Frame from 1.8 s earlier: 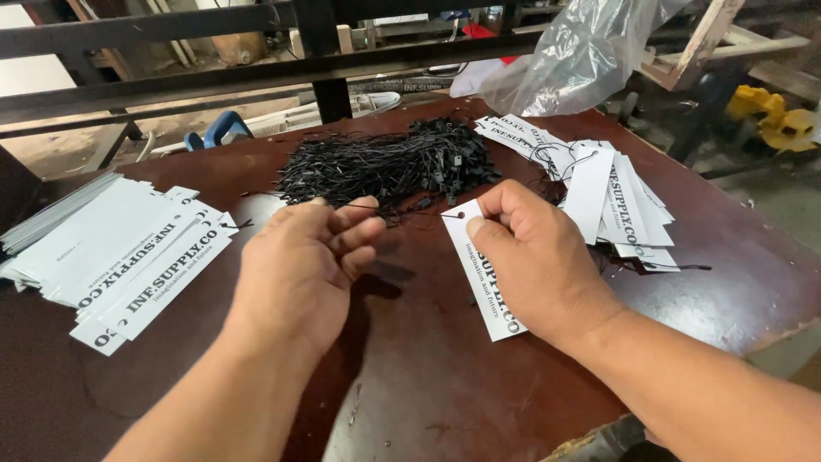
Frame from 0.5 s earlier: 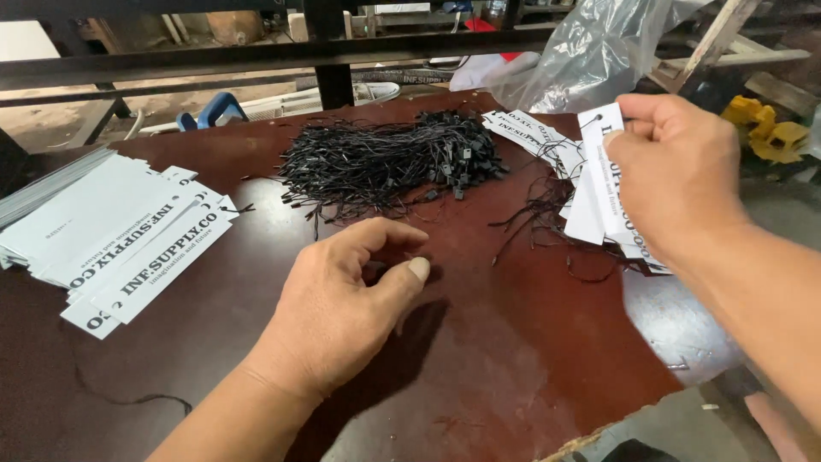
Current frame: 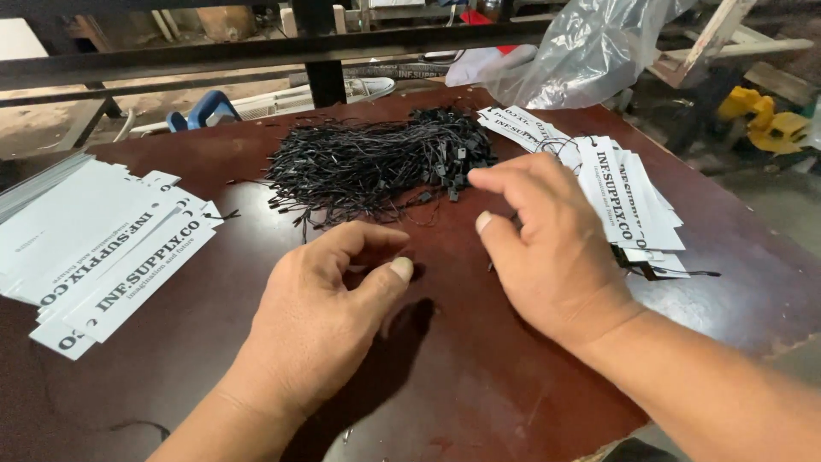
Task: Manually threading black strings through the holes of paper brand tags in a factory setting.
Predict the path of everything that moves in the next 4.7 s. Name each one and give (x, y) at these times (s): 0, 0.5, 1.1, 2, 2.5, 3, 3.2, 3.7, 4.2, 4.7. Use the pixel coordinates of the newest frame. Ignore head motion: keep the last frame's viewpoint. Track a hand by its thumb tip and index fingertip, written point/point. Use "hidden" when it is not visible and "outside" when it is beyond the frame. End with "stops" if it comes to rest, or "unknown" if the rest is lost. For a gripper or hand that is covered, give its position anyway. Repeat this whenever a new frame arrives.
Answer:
thin black string: hidden hidden hidden hidden hidden hidden hidden (479, 224) (470, 198) (469, 207)
left hand: (401, 266)/(411, 250) (400, 266)/(409, 250) (405, 270)/(412, 254) (407, 273)/(418, 264) (434, 250)/(436, 228) (434, 254)/(414, 249) (436, 255)/(438, 198) (489, 192)/(484, 212) (435, 95)/(445, 106) (389, 49)/(390, 56)
right hand: (493, 215)/(473, 180) (423, 265)/(432, 216) (436, 258)/(449, 213) (455, 242)/(457, 206) (459, 245)/(442, 194) (465, 241)/(483, 246) (475, 225)/(496, 236) (489, 212)/(510, 234) (500, 237)/(506, 260) (506, 244)/(495, 251)

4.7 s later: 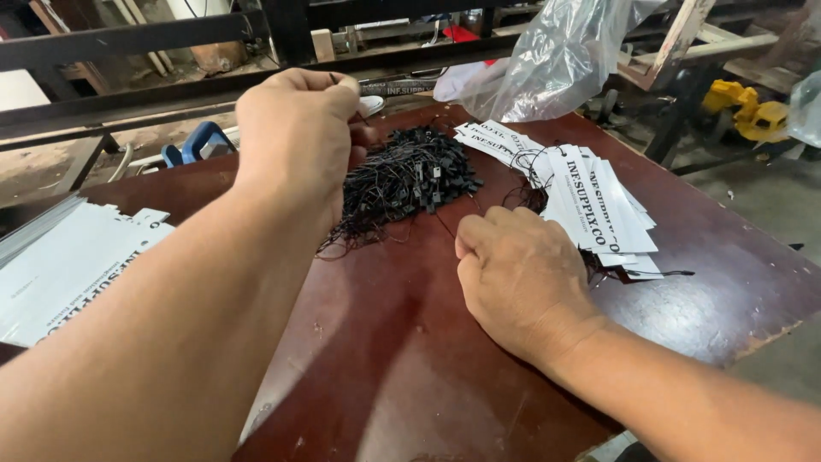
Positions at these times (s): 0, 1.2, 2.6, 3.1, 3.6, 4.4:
white paper brand tag: (144, 308) (144, 308) (144, 308) (144, 308) (167, 274) (144, 214)
thin black string: (443, 225) (447, 249) (440, 254) (425, 251) stops
left hand: (353, 83)/(354, 90) (440, 246)/(446, 248) (432, 234)/(427, 270) (189, 278)/(140, 269) (178, 277)/(134, 277) (139, 195)/(153, 226)
right hand: (484, 257)/(474, 264) (458, 261)/(450, 237) (450, 254)/(455, 258) (452, 243)/(461, 255) stops

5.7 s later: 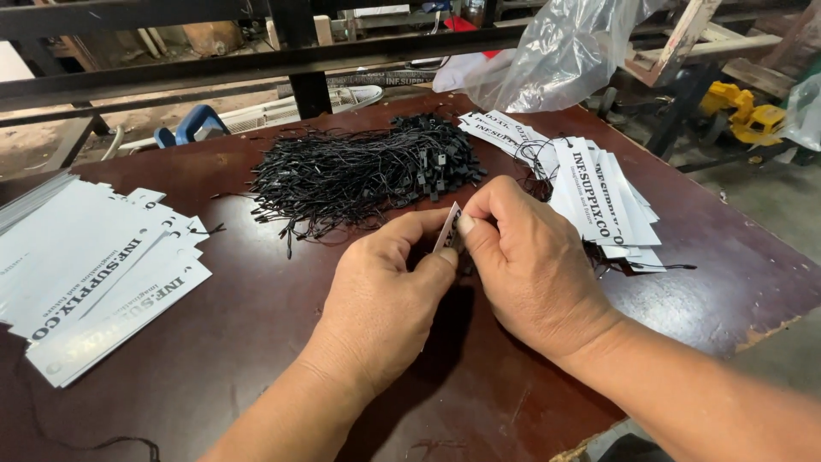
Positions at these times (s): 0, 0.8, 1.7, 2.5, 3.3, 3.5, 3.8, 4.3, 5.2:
white paper brand tag: (446, 234) (408, 243) (399, 273) (427, 287) (484, 241) (498, 244) (484, 215) (476, 221) (478, 190)
thin black string: (463, 257) (444, 232) hidden (461, 266) hidden hidden hidden hidden hidden
left hand: (447, 254)/(471, 223) (411, 224)/(405, 222) (418, 203)/(432, 243) (432, 226)/(463, 217) (429, 234)/(435, 249) (430, 235)/(427, 252) (434, 230)/(428, 258) (416, 234)/(414, 260) (424, 233)/(408, 248)
right hand: (472, 219)/(479, 226) (464, 226)/(473, 238) (451, 232)/(458, 244) (460, 218)/(466, 235) (451, 236)/(439, 245) (448, 239)/(437, 242) (457, 237)/(449, 224) (445, 255)/(447, 246) (523, 160)/(440, 209)

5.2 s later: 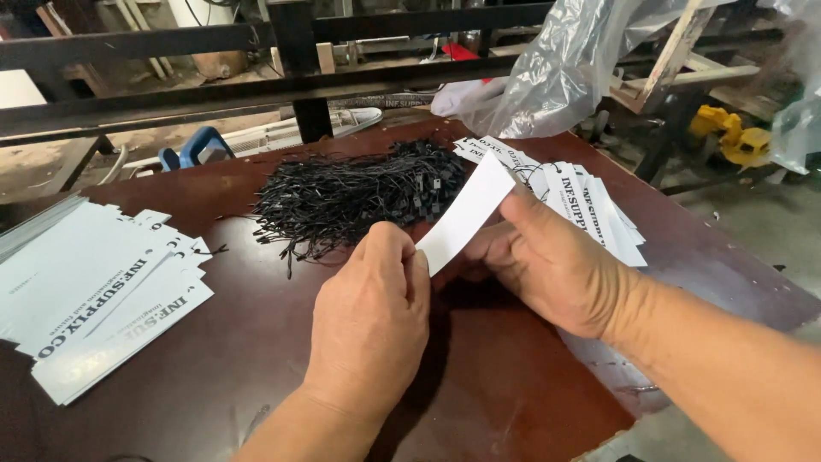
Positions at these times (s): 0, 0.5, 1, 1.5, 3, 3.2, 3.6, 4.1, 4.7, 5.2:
white paper brand tag: (467, 216) (451, 215) (447, 245) (487, 239) (576, 217) (573, 221) (568, 231) stops
thin black string: hidden hidden (425, 235) (458, 223) (560, 192) (556, 195) (551, 202) stops
thin black string: hidden hidden hidden hidden hidden hidden hidden (423, 258) (424, 241) (447, 246)
left hand: (418, 255)/(402, 269) (407, 251)/(393, 265) (352, 228)/(359, 237) (304, 208)/(294, 232) (348, 243)/(361, 233) (349, 252)/(356, 235) (364, 264)/(377, 244) (405, 286)/(397, 295) (390, 261)/(377, 271) (385, 244)/(368, 251)
right hand: (508, 188)/(433, 232) (472, 193)/(440, 204) (427, 275)/(452, 273) (496, 239)/(487, 228) (569, 216)/(582, 190) (521, 239)/(510, 210) (412, 253)/(403, 245) (437, 255)/(433, 249) (452, 245)/(442, 238) (458, 238)/(454, 246)

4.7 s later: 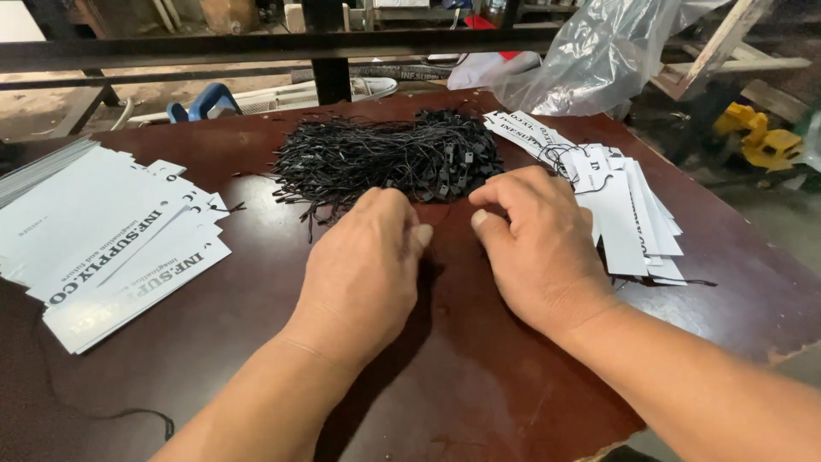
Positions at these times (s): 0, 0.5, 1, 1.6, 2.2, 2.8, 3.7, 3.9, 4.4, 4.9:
thin black string: (455, 212) (482, 218) (514, 196) (497, 220) (497, 221) (490, 238) (478, 225) (474, 226) (478, 235) (483, 234)
left hand: (419, 230)/(404, 240) (418, 210)/(399, 217) (375, 214)/(376, 226) (369, 213)/(389, 206) (427, 239)/(437, 227) (439, 222)/(428, 214) (446, 213)/(437, 173) (262, 196)/(249, 166) (145, 209)/(92, 194) (141, 204)/(118, 185)
right hand: (485, 218)/(474, 210) (492, 211)/(485, 220) (562, 180)/(546, 163) (551, 217)/(532, 213) (539, 218)/(524, 203) (518, 228)/(510, 199) (482, 253)/(480, 261) (499, 235)/(497, 253) (513, 231)/(506, 248) (524, 224)/(515, 240)

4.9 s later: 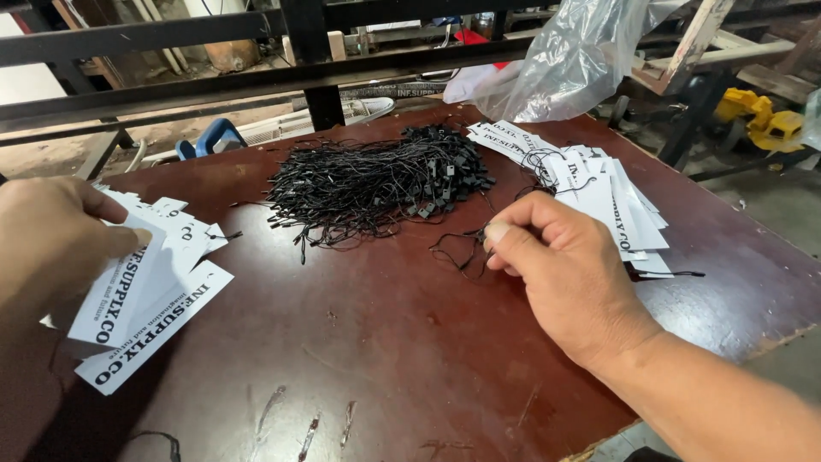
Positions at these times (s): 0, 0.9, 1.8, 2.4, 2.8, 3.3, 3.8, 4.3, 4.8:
thin black string: (459, 246) (465, 243) (464, 238) (462, 234) (465, 231) (460, 236) stops
white paper brand tag: (121, 282) (419, 264) (446, 296) (443, 290) (448, 290) (445, 298) (449, 295) (458, 298) (474, 299)
left hand: (146, 242)/(125, 227) (420, 222)/(415, 207) (455, 246)/(465, 249) (446, 253)/(461, 248) (451, 255)/(462, 244) (450, 250)/(465, 243) (444, 244)/(455, 236) (454, 245)/(459, 244) (441, 250)/(451, 244)
right hand: (497, 234)/(490, 250) (496, 239)/(489, 249) (473, 235)/(473, 244) (471, 234)/(473, 242) (473, 230)/(477, 238) (472, 234)/(474, 246) (466, 236)/(465, 249) (467, 238)/(466, 251) (463, 240)/(457, 251)

